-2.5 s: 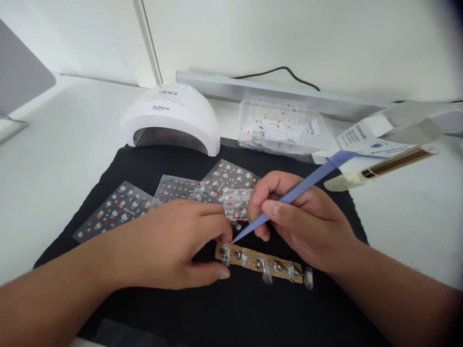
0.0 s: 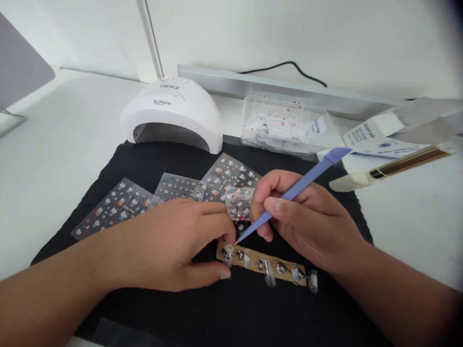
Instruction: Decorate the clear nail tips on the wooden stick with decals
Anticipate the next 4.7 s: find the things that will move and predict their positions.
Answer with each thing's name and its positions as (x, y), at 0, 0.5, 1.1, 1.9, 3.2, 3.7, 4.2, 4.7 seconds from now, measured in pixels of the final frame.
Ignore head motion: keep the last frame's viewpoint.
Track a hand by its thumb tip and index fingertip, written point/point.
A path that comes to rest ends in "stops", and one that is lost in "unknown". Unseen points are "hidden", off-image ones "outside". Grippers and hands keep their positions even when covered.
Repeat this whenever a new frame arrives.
purple tweezers: (292, 195) (292, 195) (290, 193) (290, 193) (293, 193) (297, 194) (305, 188) (356, 177)
left hand: (223, 263)/(226, 251) (223, 261)/(225, 249) (222, 261)/(225, 250) (222, 261)/(225, 249) (208, 245)/(214, 267) (206, 244)/(213, 270) (216, 243)/(232, 257) (227, 243)/(227, 256)
right hand: (257, 198)/(257, 203) (256, 199)/(255, 206) (255, 199)/(258, 202) (256, 197)/(255, 203) (256, 198)/(255, 205) (255, 200)/(259, 206) (276, 182)/(281, 192) (307, 163)/(319, 174)

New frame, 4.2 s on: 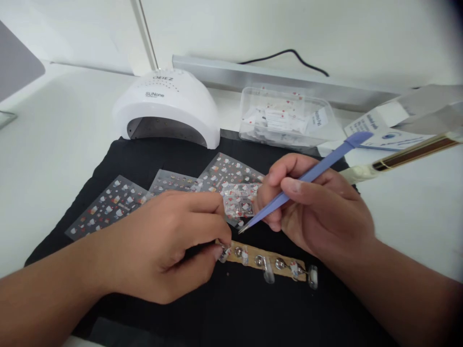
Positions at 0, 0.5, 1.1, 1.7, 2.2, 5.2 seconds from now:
purple tweezers: (305, 181) (359, 168) (402, 164) (402, 162) (400, 163) hidden
left hand: (213, 241)/(228, 254) (224, 240)/(224, 253) (220, 231)/(225, 246) (228, 246)/(227, 251) (200, 259)/(240, 260) unknown
right hand: (274, 176)/(279, 186) (307, 155)/(319, 166) (332, 147)/(353, 153) (325, 151)/(332, 157) (326, 153)/(336, 155) outside/(447, 243)

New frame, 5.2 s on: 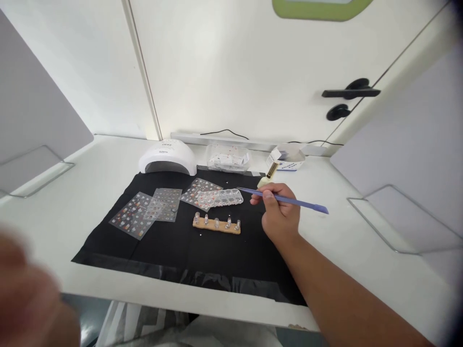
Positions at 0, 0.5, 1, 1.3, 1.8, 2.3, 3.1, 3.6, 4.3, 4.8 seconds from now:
purple tweezers: (285, 200) (277, 200) (278, 197) (280, 197) (279, 196) (279, 196) (285, 190) (289, 188) (292, 189) (289, 191)
right hand: (264, 189)/(259, 192) (255, 191)/(252, 193) (256, 187)/(253, 190) (258, 189)/(254, 191) (259, 188)/(255, 190) (258, 187)/(255, 190) (266, 180)/(264, 183) (269, 178)/(268, 182) (272, 180)/(270, 183) (269, 181)/(266, 185)

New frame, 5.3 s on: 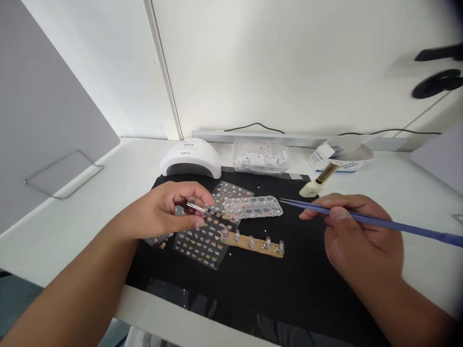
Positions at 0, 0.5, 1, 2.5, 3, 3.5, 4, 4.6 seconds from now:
purple tweezers: (373, 221) (377, 265) (367, 306) (379, 302) (370, 282) stops
clear sheet of small colorful decals: (205, 237) (235, 252) (245, 266) (272, 276) (273, 284) (275, 288) stops
left hand: (203, 221)/(211, 207) (232, 245)/(238, 240) (242, 257)/(250, 248) (259, 262)/(263, 256) (259, 264)/(258, 265) (257, 267)/(259, 274) (255, 269)/(259, 275) (263, 271)/(262, 281)
right hand: (325, 203)/(320, 203) (358, 268)/(336, 260) (349, 332)/(317, 304) (368, 314)/(340, 289) (356, 282)/(332, 277) (362, 287)/(329, 277) (362, 290)/(338, 282) (362, 291)/(335, 280)

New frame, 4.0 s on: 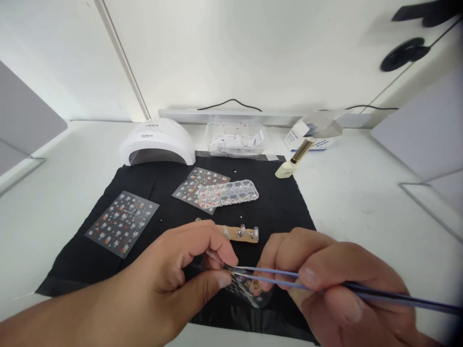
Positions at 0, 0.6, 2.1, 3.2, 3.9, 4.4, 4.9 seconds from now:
purple tweezers: (346, 287) (346, 287) (348, 287) (299, 207) (294, 191) stops
clear sheet of small colorful decals: (246, 286) (245, 289) (226, 300) (165, 203) (167, 200) stops
tiny yellowish nail decal: hidden hidden (228, 276) (236, 229) (243, 210) (241, 214) (240, 226)
left hand: (223, 269)/(227, 275) (231, 273)/(230, 283) (230, 260)/(232, 260) (199, 207)/(199, 201) (225, 232)/(236, 220) (222, 230)/(233, 221) (220, 230)/(225, 224)
right hand: (338, 295)/(311, 291) (338, 298)/(308, 290) (327, 286)/(298, 292) (275, 200)/(273, 207) (277, 182)/(275, 188) (274, 185)/(273, 190) (278, 185)/(273, 193)

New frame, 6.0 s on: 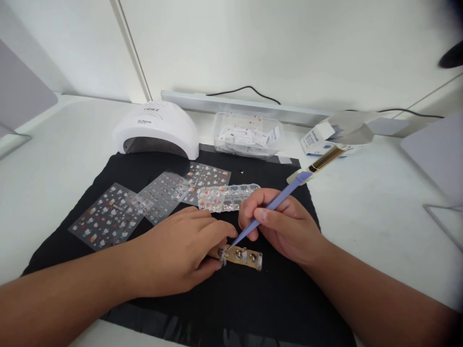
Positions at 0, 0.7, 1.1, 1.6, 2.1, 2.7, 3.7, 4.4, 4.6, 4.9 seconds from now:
purple tweezers: (271, 207) (257, 208) (252, 196) (249, 200) (248, 202) (248, 200) (248, 201) stops
left hand: (213, 256)/(231, 245) (219, 266)/(224, 255) (219, 263)/(222, 254) (217, 265)/(221, 255) (217, 262)/(220, 255) (216, 262)/(220, 257) (219, 265)/(218, 258) (221, 256)/(220, 259) (221, 255)/(223, 258) (221, 257)/(223, 257)
right hand: (251, 209)/(248, 217) (238, 214)/(238, 216) (231, 204)/(232, 207) (230, 208)/(230, 209) (229, 211)/(229, 211) (228, 210)/(228, 211) (228, 212)/(228, 212) (227, 215)/(227, 212) (228, 213)/(227, 211) (229, 212)/(230, 210)

